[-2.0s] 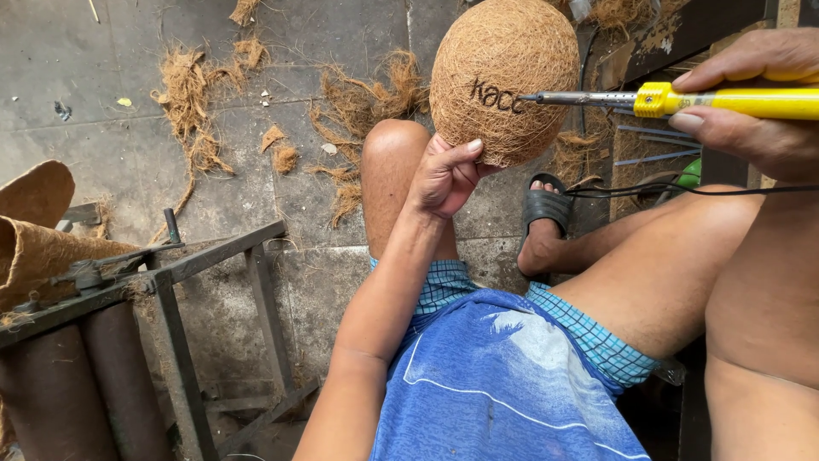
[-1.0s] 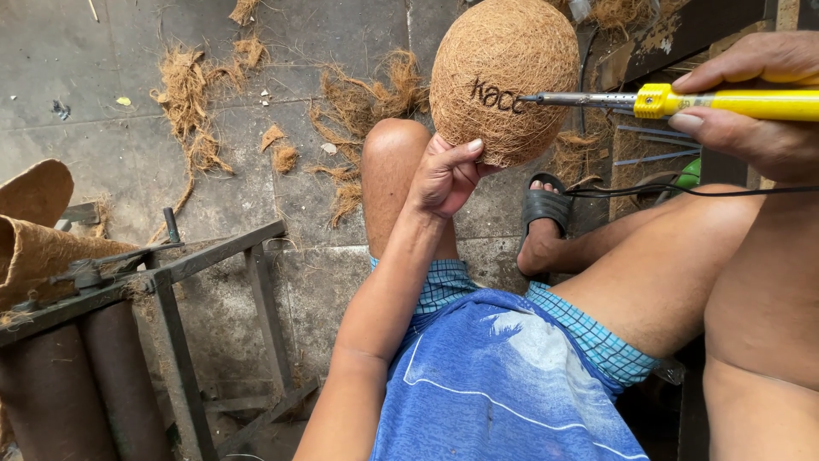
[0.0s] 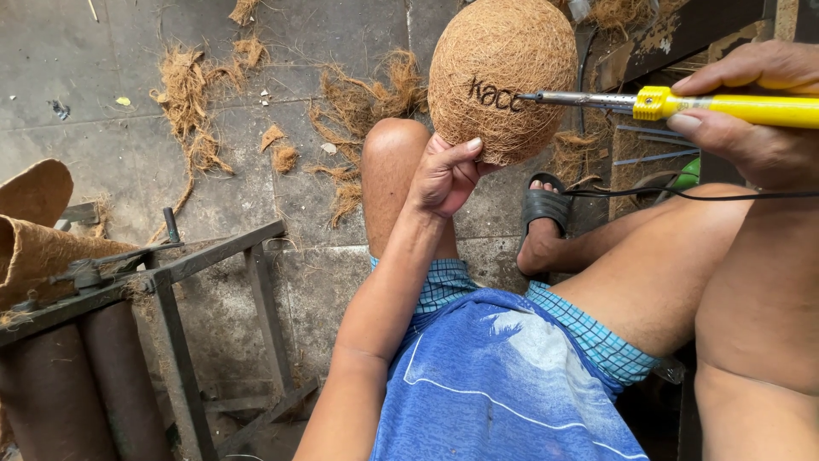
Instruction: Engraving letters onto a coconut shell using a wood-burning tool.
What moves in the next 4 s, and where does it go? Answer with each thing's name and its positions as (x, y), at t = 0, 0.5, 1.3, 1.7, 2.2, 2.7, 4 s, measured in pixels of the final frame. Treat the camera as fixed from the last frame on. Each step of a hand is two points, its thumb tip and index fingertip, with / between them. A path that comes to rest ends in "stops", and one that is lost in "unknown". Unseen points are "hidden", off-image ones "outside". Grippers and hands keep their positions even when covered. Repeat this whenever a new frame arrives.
yellow wood-burning tool: (683, 105) (684, 108) (683, 109) (684, 111) (684, 113) (684, 113) (670, 128)
right hand: (679, 112)/(682, 85) (677, 113)/(684, 86) (675, 113)/(682, 87) (675, 113)/(684, 90) (673, 113)/(684, 91) (672, 112)/(685, 91) (655, 124)/(668, 105)

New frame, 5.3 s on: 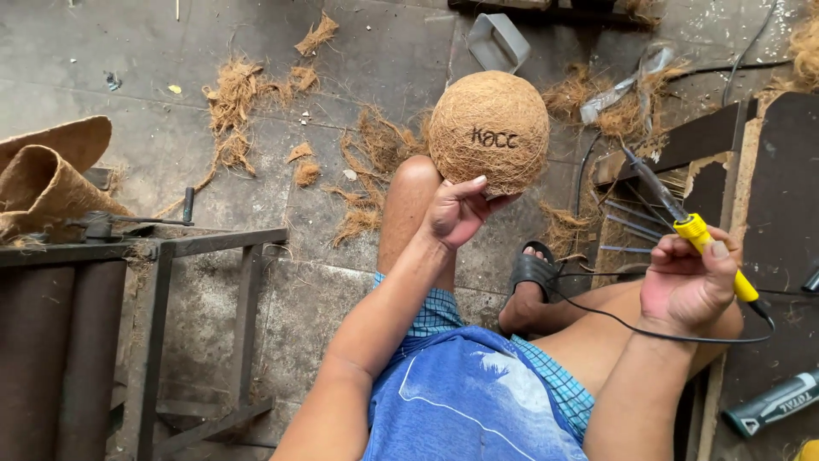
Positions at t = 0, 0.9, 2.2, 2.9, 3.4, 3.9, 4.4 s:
brown coconut fiber shell: (489, 132) (500, 171) (509, 119) (494, 124) stops
yellow wood-burning tool: (697, 234) (667, 214) (671, 225) (641, 203) (647, 200) (639, 197) (640, 195)
left hand: (485, 181)/(488, 148) (478, 191)/(469, 153) (494, 185)/(492, 150) (490, 195)/(487, 161) stops
right hand: (708, 246)/(708, 235) (675, 224)/(673, 203) (664, 223)/(678, 215) (634, 201)/(646, 190) (638, 199)/(651, 188) (631, 195)/(643, 184) (631, 194)/(644, 181)

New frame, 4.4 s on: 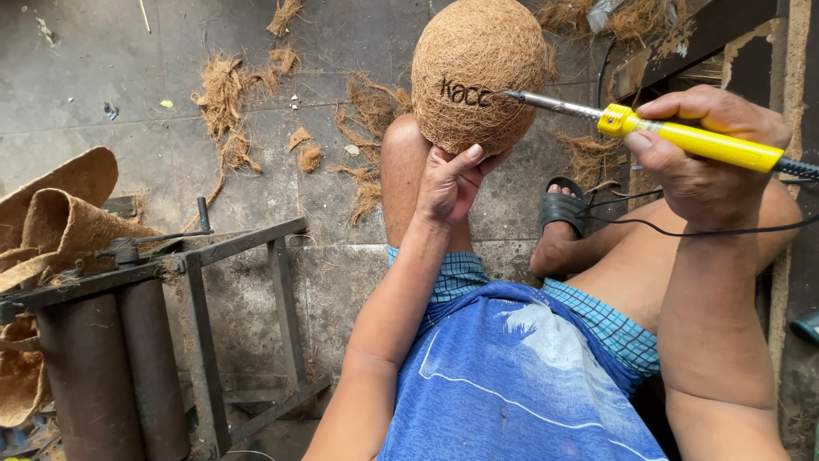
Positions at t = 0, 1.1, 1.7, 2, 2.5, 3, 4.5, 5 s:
right hand: (631, 127)/(645, 111) (626, 123)/(639, 109) (623, 122)/(640, 111) (620, 122)/(638, 111) (622, 122)/(642, 109) (642, 126)/(647, 99) (640, 121)/(646, 99) (636, 110)/(648, 94)

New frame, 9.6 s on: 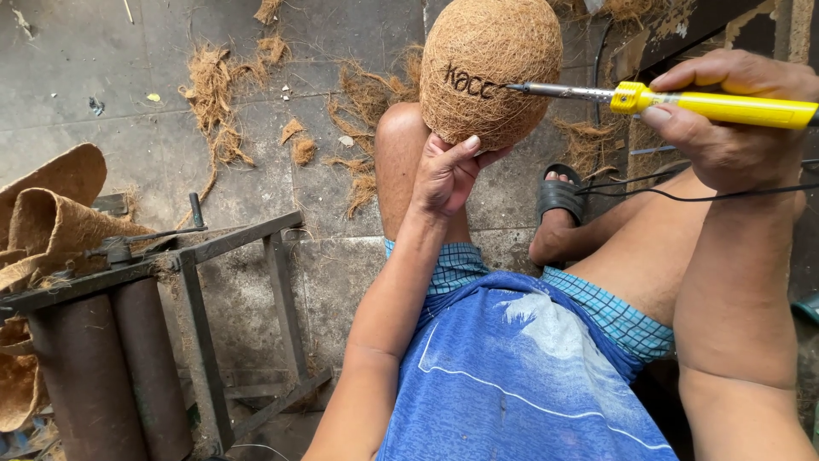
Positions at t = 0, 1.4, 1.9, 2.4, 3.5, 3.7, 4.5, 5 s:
yellow wood-burning tool: (659, 101) (659, 109) (667, 105) (654, 107) (653, 117) (651, 118) (645, 119) (632, 131)
right hand: (648, 97)/(661, 84) (647, 100)/(661, 89) (655, 104)/(667, 91) (643, 102)/(653, 92) (644, 110)/(657, 102) (651, 124)/(654, 103) (657, 124)/(640, 114) (623, 124)/(633, 117)

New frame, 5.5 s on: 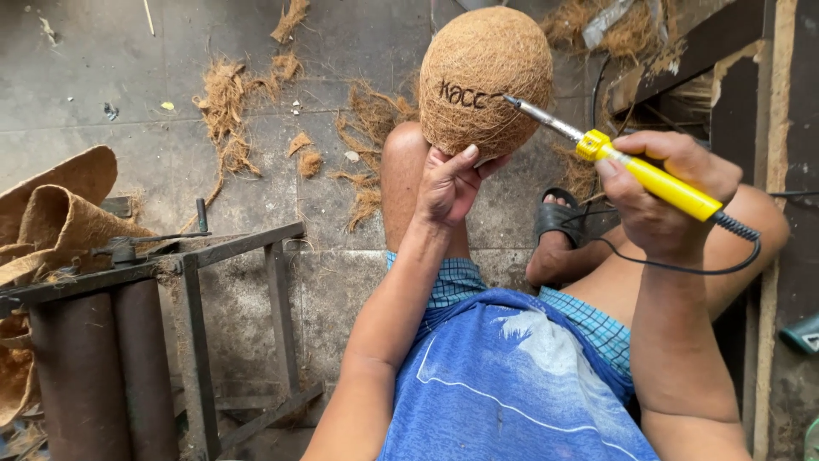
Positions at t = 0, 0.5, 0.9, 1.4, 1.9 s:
brown coconut fiber shell: (486, 83) (483, 66) (480, 63) stops
left hand: (477, 150)/(472, 117) (480, 138)/(472, 101) stops

